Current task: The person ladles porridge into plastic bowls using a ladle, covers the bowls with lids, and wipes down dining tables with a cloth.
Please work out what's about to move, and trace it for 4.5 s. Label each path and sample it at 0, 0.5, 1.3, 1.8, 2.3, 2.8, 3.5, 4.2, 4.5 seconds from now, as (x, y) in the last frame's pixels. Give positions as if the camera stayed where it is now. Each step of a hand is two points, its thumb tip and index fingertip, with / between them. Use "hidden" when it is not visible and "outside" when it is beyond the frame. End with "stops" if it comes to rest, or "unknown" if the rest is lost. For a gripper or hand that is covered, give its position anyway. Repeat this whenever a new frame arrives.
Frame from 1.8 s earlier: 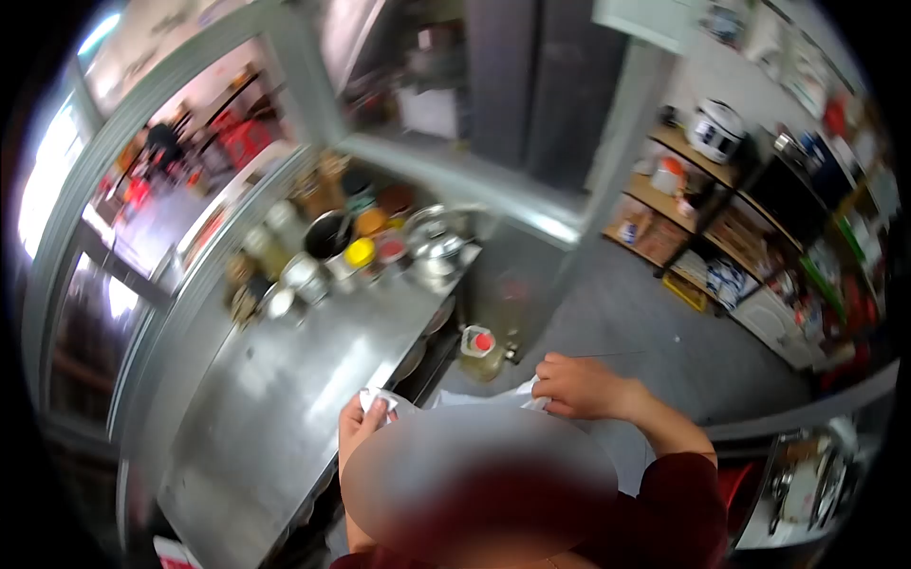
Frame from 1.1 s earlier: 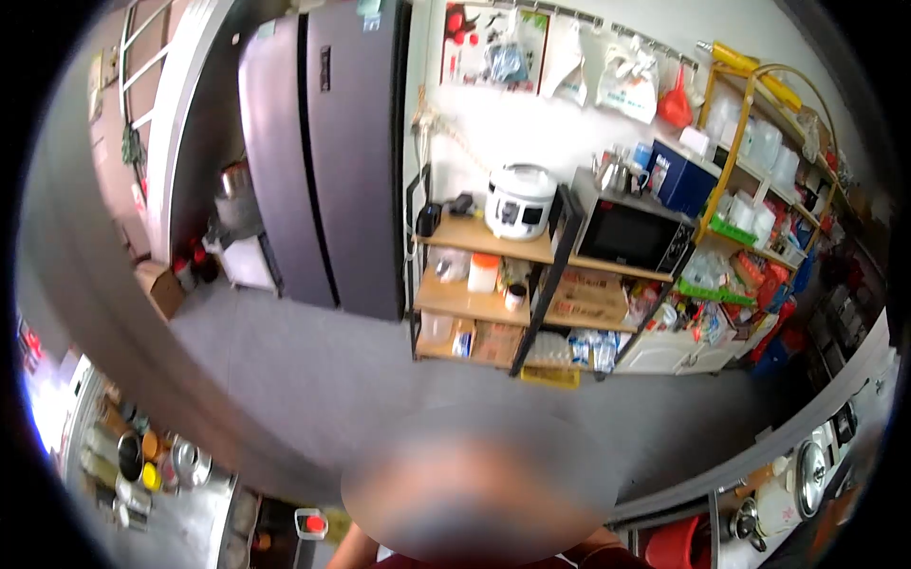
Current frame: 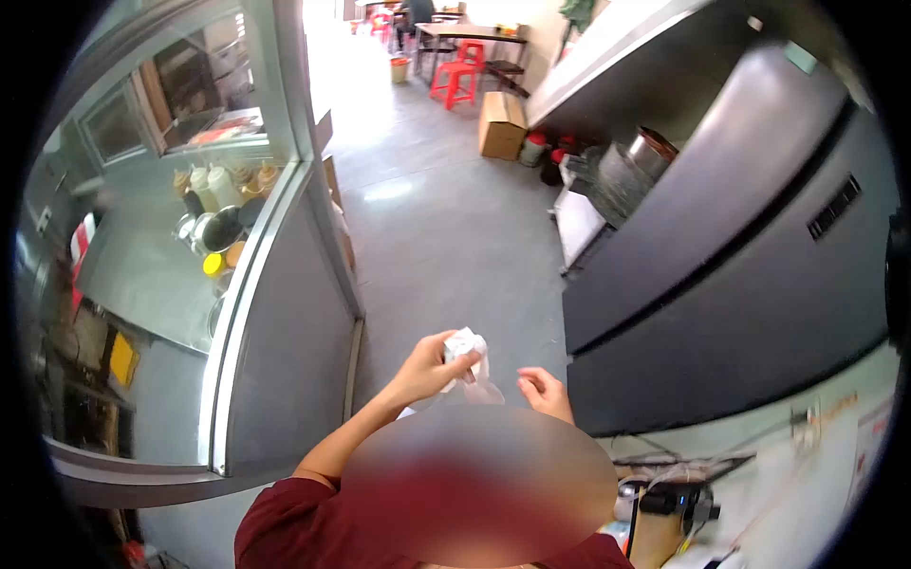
white plastic takeaway bag: (467, 373) (408, 213) (364, 51) (243, 39) (185, 104) stops
left hand: (476, 356)/(477, 356) (421, 154)/(420, 154) (355, 6)/(354, 7) outside (186, 61)/(177, 70) (190, 58)/(184, 65) (278, 54)/(276, 55) (218, 21)/(216, 24) (202, 21)/(198, 25)
right hand: (522, 381)/(521, 374) (517, 345)/(518, 351) (477, 132)/(477, 134) (450, 145)/(450, 147) (382, 93)/(383, 94) (333, 90)/(334, 93) (343, 89)/(344, 92) (280, 61)/(281, 64) (252, 41)/(251, 41)

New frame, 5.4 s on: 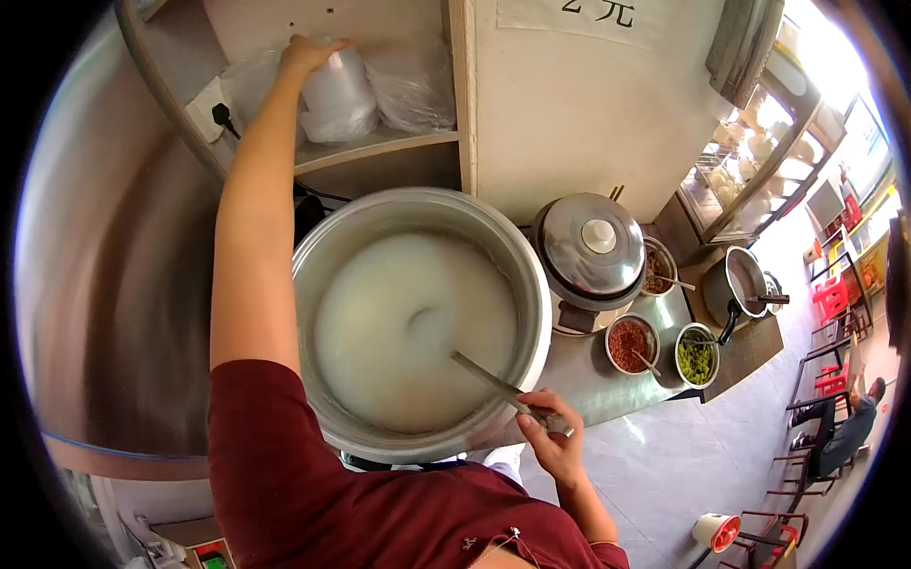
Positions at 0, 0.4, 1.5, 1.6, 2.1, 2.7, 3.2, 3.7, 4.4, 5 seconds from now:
long steel ladle: (491, 380) (493, 373) (463, 295) (463, 307) (474, 401) (376, 341) (487, 313) (464, 400) (467, 310) (420, 330)
clear plastic bowl: (335, 71) (325, 63) (423, 539) (409, 543) (317, 530) (331, 539) (330, 532) (328, 523) stops
left hand: (348, 43)/(297, 45) (332, 13)/(280, 13) (387, 513)/(403, 488) (371, 523)/(393, 500) (265, 522)/(316, 500) (269, 547)/(310, 507) (270, 539)/(313, 499) (268, 528)/(309, 486) (276, 537)/(313, 496) (276, 531)/(313, 488)
right hand: (519, 417)/(520, 402) (521, 407)/(524, 394) (497, 333)/(482, 330) (499, 347)/(487, 343) (496, 426)/(496, 423) (415, 373)/(396, 373) (514, 361)/(499, 354) (482, 419)/(473, 413) (492, 352)/(483, 347) (470, 375)/(459, 372)

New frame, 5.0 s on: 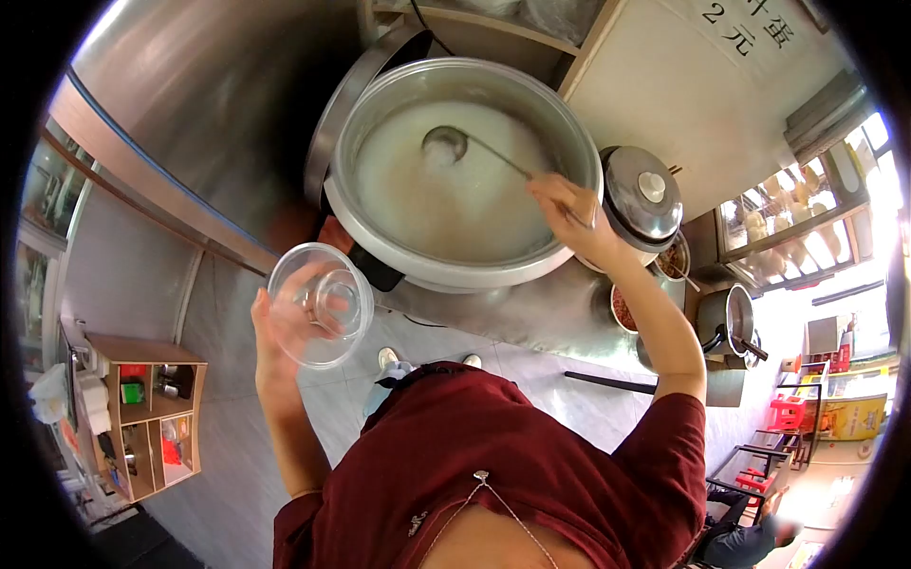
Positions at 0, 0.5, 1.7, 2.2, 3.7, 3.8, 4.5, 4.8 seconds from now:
long steel ladle: (501, 158) (568, 206) (539, 177) (595, 204) (646, 133) (625, 158) (554, 211) (581, 170)
clear plastic bowl: (319, 304) (330, 272) (351, 244) (395, 201) (452, 134) (434, 130) (375, 168) (386, 189)
left hand: (256, 285)/(318, 263) (269, 253)/(326, 242) (288, 232)/(337, 220) (350, 181)/(364, 190) (417, 119)/(433, 132) (395, 119)/(412, 133) (319, 155)/(355, 159) (336, 177)/(365, 190)
right hand: (542, 200)/(534, 192) (608, 193)/(601, 196) (583, 180)/(577, 176) (636, 173)/(627, 180) (743, 162)/(732, 159) (707, 169)/(700, 167) (607, 152)/(601, 162) (659, 96)/(653, 104)

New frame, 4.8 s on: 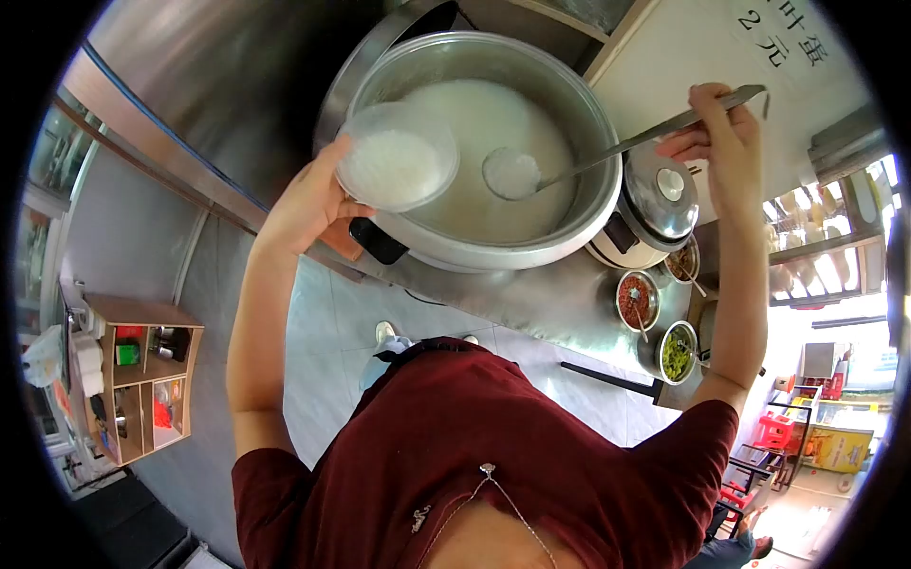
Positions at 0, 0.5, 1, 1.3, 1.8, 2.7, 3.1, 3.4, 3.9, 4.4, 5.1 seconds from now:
long steel ladle: (605, 155) (688, 106) (656, 117) (640, 136) (499, 120) (588, 158) (677, 98) (675, 99) (669, 109) (605, 95) (497, 162)
clear plastic bowl: (396, 156) (512, 155) (504, 150) (425, 150) (304, 199) (374, 175) (465, 164) (502, 160) (480, 150) (376, 164) (345, 180)
left hand: (343, 139)/(373, 156) (474, 124)/(489, 143) (457, 122)/(476, 141) (366, 137)/(398, 145) (246, 210)/(280, 197) (313, 170)/(352, 174) (420, 141)/(440, 155) (458, 133)/(475, 149) (423, 127)/(451, 141) (318, 164)/(356, 164) (295, 184)/(328, 182)
right hand: (694, 88)/(686, 96) (806, 81)/(783, 75) (809, 128)/(790, 122) (753, 143)/(739, 140) (531, 114)/(533, 114) (662, 86)/(657, 90) (798, 44)/(779, 42) (812, 61)/(791, 51) (858, 175)/(836, 154) (740, 77)/(714, 67) (542, 130)/(533, 130)

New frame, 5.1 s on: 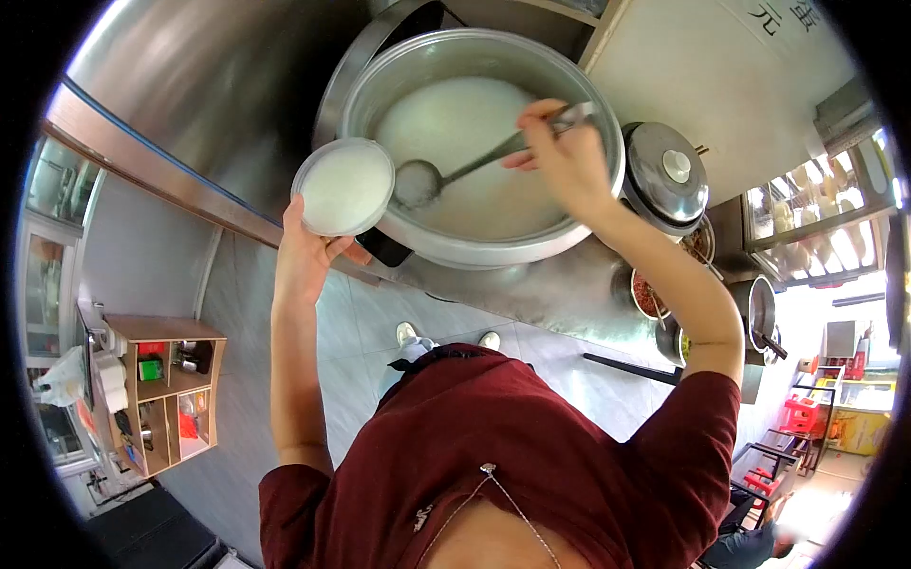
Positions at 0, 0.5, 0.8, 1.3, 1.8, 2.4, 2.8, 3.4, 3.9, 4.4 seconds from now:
long steel ladle: (487, 158) (591, 145) (565, 70) (380, 119) (445, 90) (598, 143) (604, 183) (580, 180) (587, 157) (522, 69)
left hand: (293, 197)/(328, 191) (299, 190)/(342, 196) (301, 189)/(346, 196) (300, 193)/(349, 202) (302, 192)/(349, 200) (305, 194)/(345, 195) (305, 194)/(344, 196) (305, 194)/(343, 194) (307, 196)/(349, 200) (304, 195)/(351, 200)
right hand: (528, 121)/(520, 122) (690, 75)/(674, 85) outside (548, 39)/(516, 35) (667, 18)/(629, 15) (692, 112)/(676, 114) (664, 163)/(653, 167) (639, 156)/(631, 159) (705, 109)/(692, 116) (767, 11)/(724, 3)

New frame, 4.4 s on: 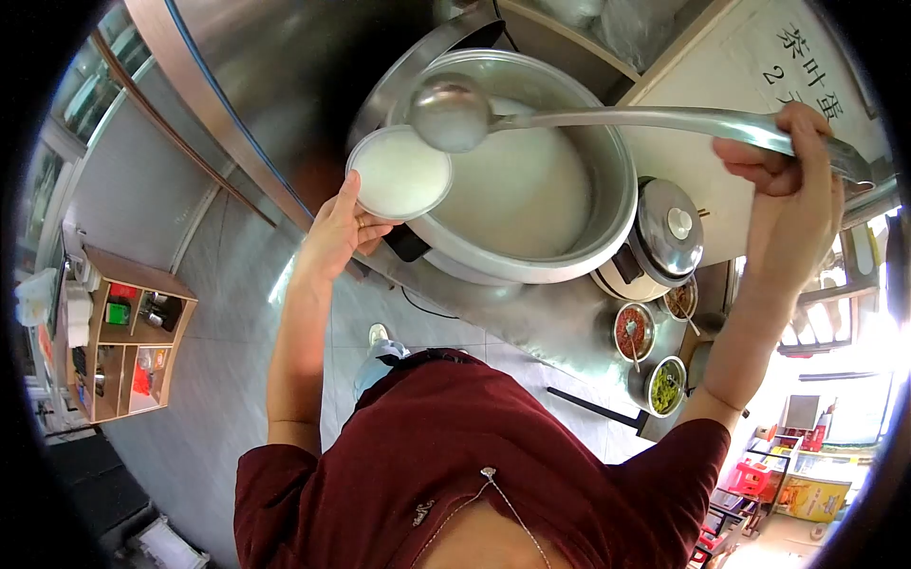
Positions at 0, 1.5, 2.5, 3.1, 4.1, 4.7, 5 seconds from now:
long steel ladle: (612, 117) (614, 235) stops
clear plastic bowl: (400, 172) (401, 173) (390, 178) (326, 204) (387, 256) (498, 364) (533, 381)
clear plastic lid: hidden hidden hidden hidden outside (625, 439) (557, 468)
left hand: (349, 169)/(387, 187) (351, 170)/(387, 182) (346, 180)/(371, 183) (271, 213)/(299, 205) (330, 262)/(355, 244) (458, 353)/(474, 335) (505, 366)/(515, 369)
right hand: (804, 125)/(774, 111) (661, 216)/(651, 224) (702, 74)/(704, 73) (648, 1)/(646, 1) unknown

